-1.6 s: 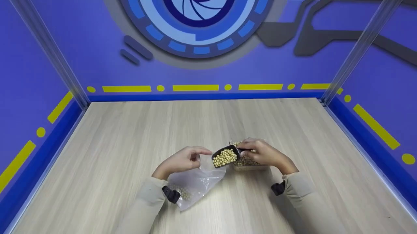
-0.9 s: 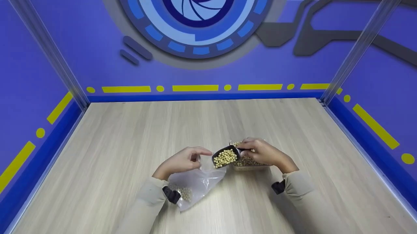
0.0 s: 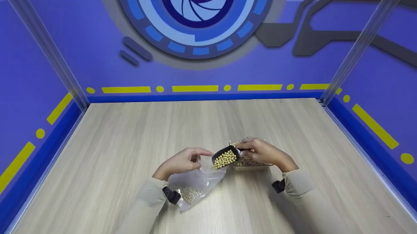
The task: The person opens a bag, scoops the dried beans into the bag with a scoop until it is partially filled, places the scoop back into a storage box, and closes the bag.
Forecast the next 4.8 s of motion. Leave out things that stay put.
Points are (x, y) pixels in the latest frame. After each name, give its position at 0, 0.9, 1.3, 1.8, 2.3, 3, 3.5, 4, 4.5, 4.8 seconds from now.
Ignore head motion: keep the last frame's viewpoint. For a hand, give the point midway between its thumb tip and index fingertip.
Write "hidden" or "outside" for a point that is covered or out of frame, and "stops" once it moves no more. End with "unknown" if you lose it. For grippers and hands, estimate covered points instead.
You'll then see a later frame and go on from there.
black plastic scoop: (226, 156) (227, 156) (227, 156) (228, 155) (231, 151) (246, 145) (258, 144) (266, 143) (270, 145) (270, 145)
right hand: (240, 153) (239, 153) (240, 154) (240, 153) (245, 149) (259, 145) (270, 145) (277, 144) stops

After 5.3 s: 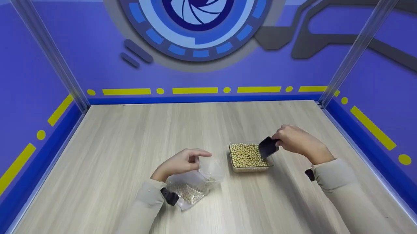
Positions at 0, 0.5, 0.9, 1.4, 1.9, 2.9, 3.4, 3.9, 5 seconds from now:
black plastic scoop: (268, 147) (266, 149) (264, 150) (263, 151) (262, 152) (261, 153) (258, 153) stops
right hand: (278, 145) (274, 147) (273, 149) (271, 150) (269, 153) (269, 152) (265, 153) (262, 154) (262, 155)

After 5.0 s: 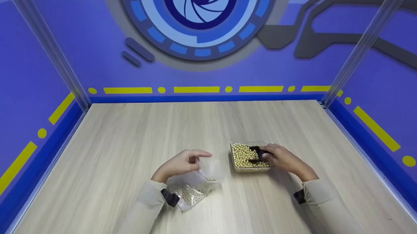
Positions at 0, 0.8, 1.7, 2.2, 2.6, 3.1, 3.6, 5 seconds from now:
black plastic scoop: (258, 153) (256, 154) (255, 153) (254, 153) (253, 153) (257, 149) (255, 148) (236, 152)
right hand: (264, 155) (265, 154) (265, 154) (266, 154) (267, 154) (270, 152) (268, 150) (248, 152)

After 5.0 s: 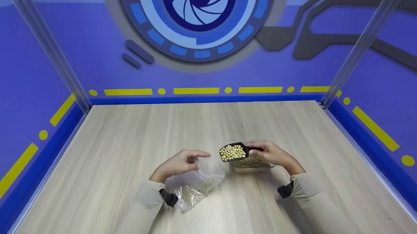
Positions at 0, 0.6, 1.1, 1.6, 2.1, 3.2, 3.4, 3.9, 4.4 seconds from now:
black plastic scoop: (235, 152) (227, 156) stops
right hand: (248, 152) (240, 156) (238, 156) (239, 154) stops

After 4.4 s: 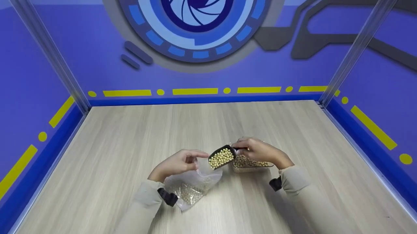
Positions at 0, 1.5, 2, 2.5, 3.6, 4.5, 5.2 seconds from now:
black plastic scoop: (223, 157) (223, 156) (223, 156) (222, 156) (222, 157) (226, 153) (241, 147)
right hand: (236, 152) (235, 152) (235, 152) (235, 152) (234, 153) (239, 150) (254, 146)

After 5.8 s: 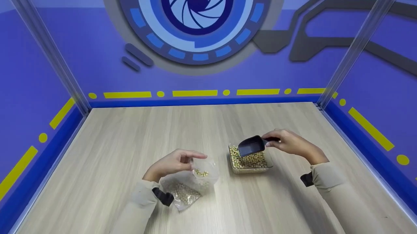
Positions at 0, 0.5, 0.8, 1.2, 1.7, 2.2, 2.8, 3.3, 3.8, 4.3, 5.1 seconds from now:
black plastic scoop: (253, 146) (261, 146) (264, 147) (265, 147) (266, 148) (266, 149) (265, 151) (263, 153) (261, 154) stops
right hand: (266, 144) (272, 145) (274, 145) (275, 146) (275, 147) (274, 148) (274, 151) (272, 153) (268, 154) stops

